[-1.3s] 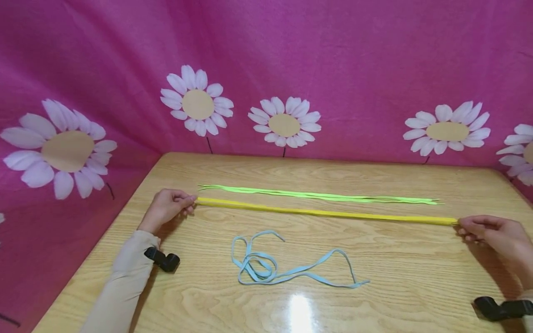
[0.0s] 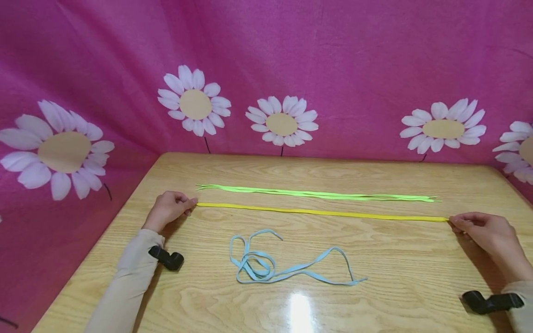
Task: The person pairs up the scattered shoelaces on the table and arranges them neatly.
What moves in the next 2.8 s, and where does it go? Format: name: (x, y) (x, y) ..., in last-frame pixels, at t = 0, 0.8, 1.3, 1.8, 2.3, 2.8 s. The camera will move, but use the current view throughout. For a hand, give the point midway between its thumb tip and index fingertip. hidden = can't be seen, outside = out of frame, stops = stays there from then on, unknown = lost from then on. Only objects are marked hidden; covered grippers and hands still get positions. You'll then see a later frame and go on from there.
left hand: (202, 202) (197, 201) (245, 226) (271, 258) (273, 272) (250, 276)
right hand: (452, 216) (451, 214) (371, 216) (345, 244) (342, 257) (346, 262)

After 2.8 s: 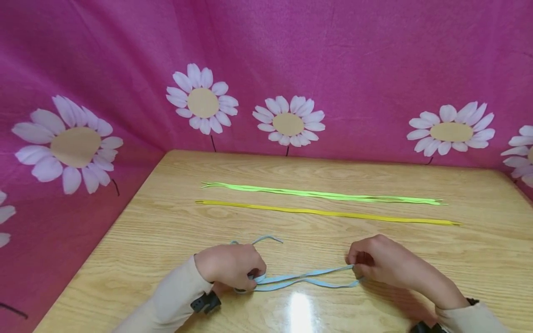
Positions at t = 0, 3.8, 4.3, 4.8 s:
light blue shoelace: (281, 278) (356, 222) (338, 225) (332, 230)
left hand: (255, 275) (209, 207) (202, 202) (204, 209)

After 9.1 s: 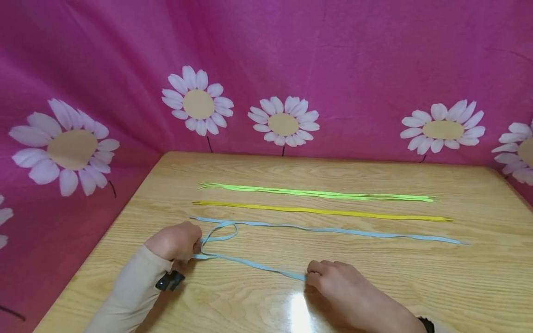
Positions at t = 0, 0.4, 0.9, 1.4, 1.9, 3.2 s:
light blue shoelace: (222, 239) (216, 238) (215, 240) (217, 238) (227, 243) (285, 251)
right hand: (316, 283) (310, 284) (317, 279) (319, 270) (334, 252) (401, 215)

